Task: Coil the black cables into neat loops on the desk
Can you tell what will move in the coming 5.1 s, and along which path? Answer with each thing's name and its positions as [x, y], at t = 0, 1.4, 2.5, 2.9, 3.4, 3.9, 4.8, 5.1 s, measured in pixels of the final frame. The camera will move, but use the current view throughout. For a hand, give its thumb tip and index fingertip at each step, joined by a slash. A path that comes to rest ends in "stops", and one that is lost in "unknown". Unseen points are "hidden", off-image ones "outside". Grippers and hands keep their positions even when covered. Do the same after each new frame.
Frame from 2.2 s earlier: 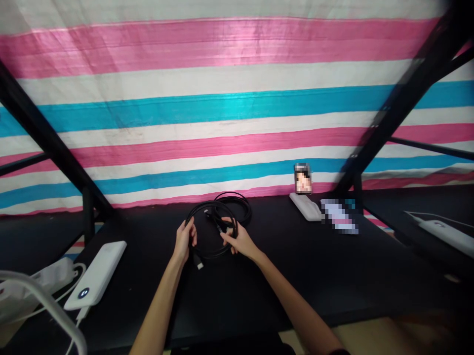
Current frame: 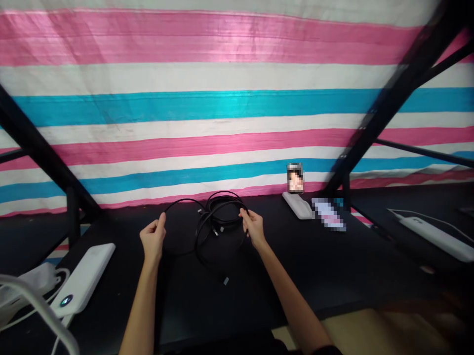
black cable with silver plugs: [209, 232] [197, 231] [213, 233] [226, 217] [222, 221] [216, 225] [214, 226] [215, 221]
left hand: [165, 215]/[161, 235] [167, 221]/[175, 229] [200, 218]/[196, 233] [198, 223]/[211, 245] [209, 242]/[224, 235] [202, 221]/[209, 229] [165, 214]/[175, 227] [164, 216]/[176, 224]
right hand: [241, 209]/[239, 217] [228, 223]/[225, 221] [235, 213]/[227, 223] [256, 204]/[247, 212] [246, 207]/[240, 215] [229, 217]/[231, 208] [262, 201]/[254, 204] [262, 201]/[259, 205]

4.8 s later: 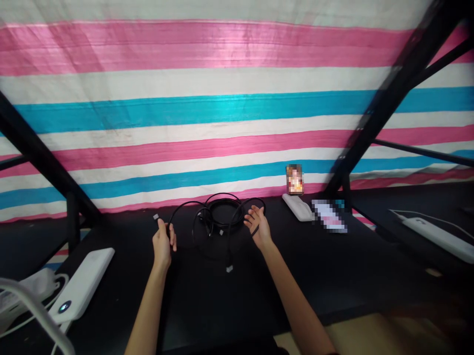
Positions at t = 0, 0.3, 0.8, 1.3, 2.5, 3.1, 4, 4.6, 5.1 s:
black cable with silver plugs: [212, 229] [214, 225] [211, 234] [208, 239] [213, 244] [209, 256] [217, 234] [223, 236] [215, 237]
left hand: [163, 218]/[173, 230] [162, 220]/[174, 227] [166, 221]/[180, 232] [183, 222]/[188, 243] [202, 230]/[204, 228] [203, 230]/[194, 245] [183, 221]/[195, 227] [151, 221]/[160, 229] [115, 229]/[136, 232]
right hand: [261, 203]/[253, 206] [261, 203]/[257, 207] [246, 209]/[244, 210] [228, 222]/[227, 212] [221, 232]/[217, 226] [282, 204]/[280, 203] [253, 208]/[246, 209] [293, 202]/[285, 206] [288, 202]/[285, 203]

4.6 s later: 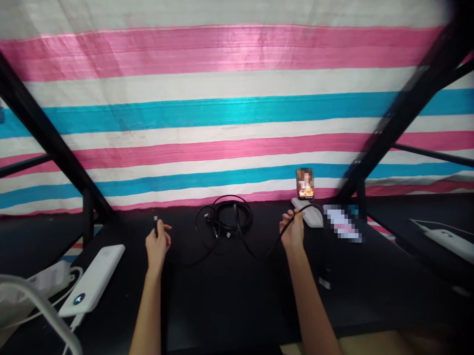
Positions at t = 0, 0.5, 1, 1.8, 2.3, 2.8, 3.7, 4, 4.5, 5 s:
black cable with silver plugs: [231, 239] [223, 240] [205, 241] [223, 248] [223, 249] [225, 250] [233, 245] [232, 249] [219, 234] [214, 234]
left hand: [161, 221]/[169, 228] [128, 227]/[147, 230] [165, 219]/[182, 221] [202, 227]/[213, 232] [215, 234]/[212, 244] [199, 226]/[209, 233] [214, 233]/[220, 228] [216, 233]/[223, 237] [203, 227]/[208, 232] [194, 228]/[188, 249]
right hand: [304, 208]/[296, 211] [300, 207]/[296, 208] [241, 222]/[234, 221] [235, 226]/[233, 230] [228, 234]/[229, 223] [236, 229]/[231, 229] [237, 227]/[233, 223] [234, 228]/[230, 225] [232, 228]/[228, 224] [224, 236]/[226, 251]

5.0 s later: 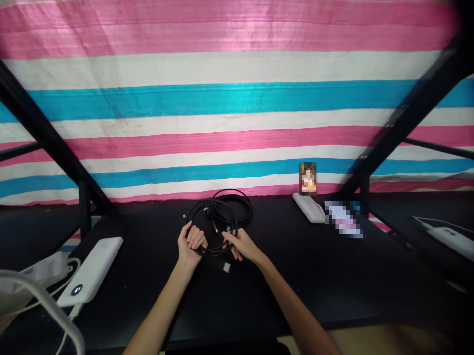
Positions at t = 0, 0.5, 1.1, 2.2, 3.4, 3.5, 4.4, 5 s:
black cable with silver plugs: [213, 228] [226, 218] [230, 210] stops
left hand: [192, 222]/[186, 242] [221, 227]/[218, 228] [229, 220]/[223, 211] [188, 227]/[189, 221] [189, 225]/[188, 223] [189, 226]/[189, 224] [194, 228]/[196, 227] [196, 228]/[198, 229]
right hand: [223, 231]/[225, 245] [243, 212]/[240, 216] [249, 209]/[247, 208] [257, 213]/[258, 210] [259, 215]/[257, 212] [259, 215]/[257, 212] [248, 215]/[255, 208] [247, 215]/[253, 208]

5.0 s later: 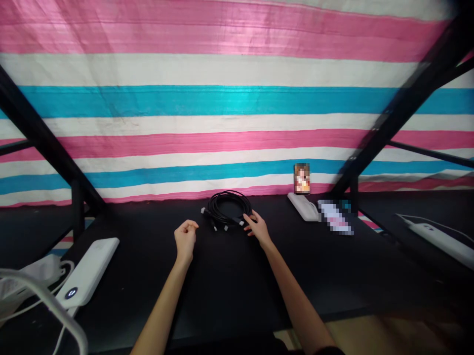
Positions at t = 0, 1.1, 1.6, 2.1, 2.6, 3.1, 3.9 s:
left hand: [194, 227]/[197, 228] [212, 229]/[216, 218] [207, 225]/[209, 217] [202, 227]/[210, 225] [201, 225]/[207, 222] [212, 229]/[217, 224] [211, 230]/[215, 226]
right hand: [244, 214]/[250, 208] [237, 219]/[241, 207] [239, 217]/[242, 207] [242, 215]/[243, 212] [224, 238]/[223, 228] [223, 236]/[220, 227] [218, 238]/[216, 227]

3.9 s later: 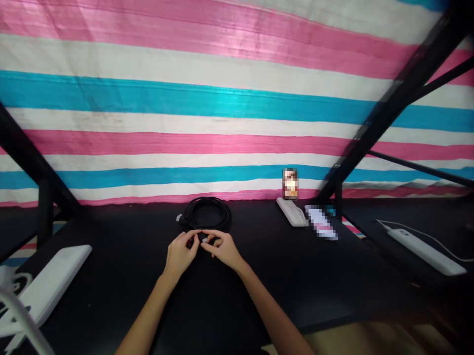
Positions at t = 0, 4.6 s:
left hand: [196, 236]/[201, 231] [226, 238]/[231, 226]
right hand: [203, 245]/[202, 232] [238, 219]/[238, 213]

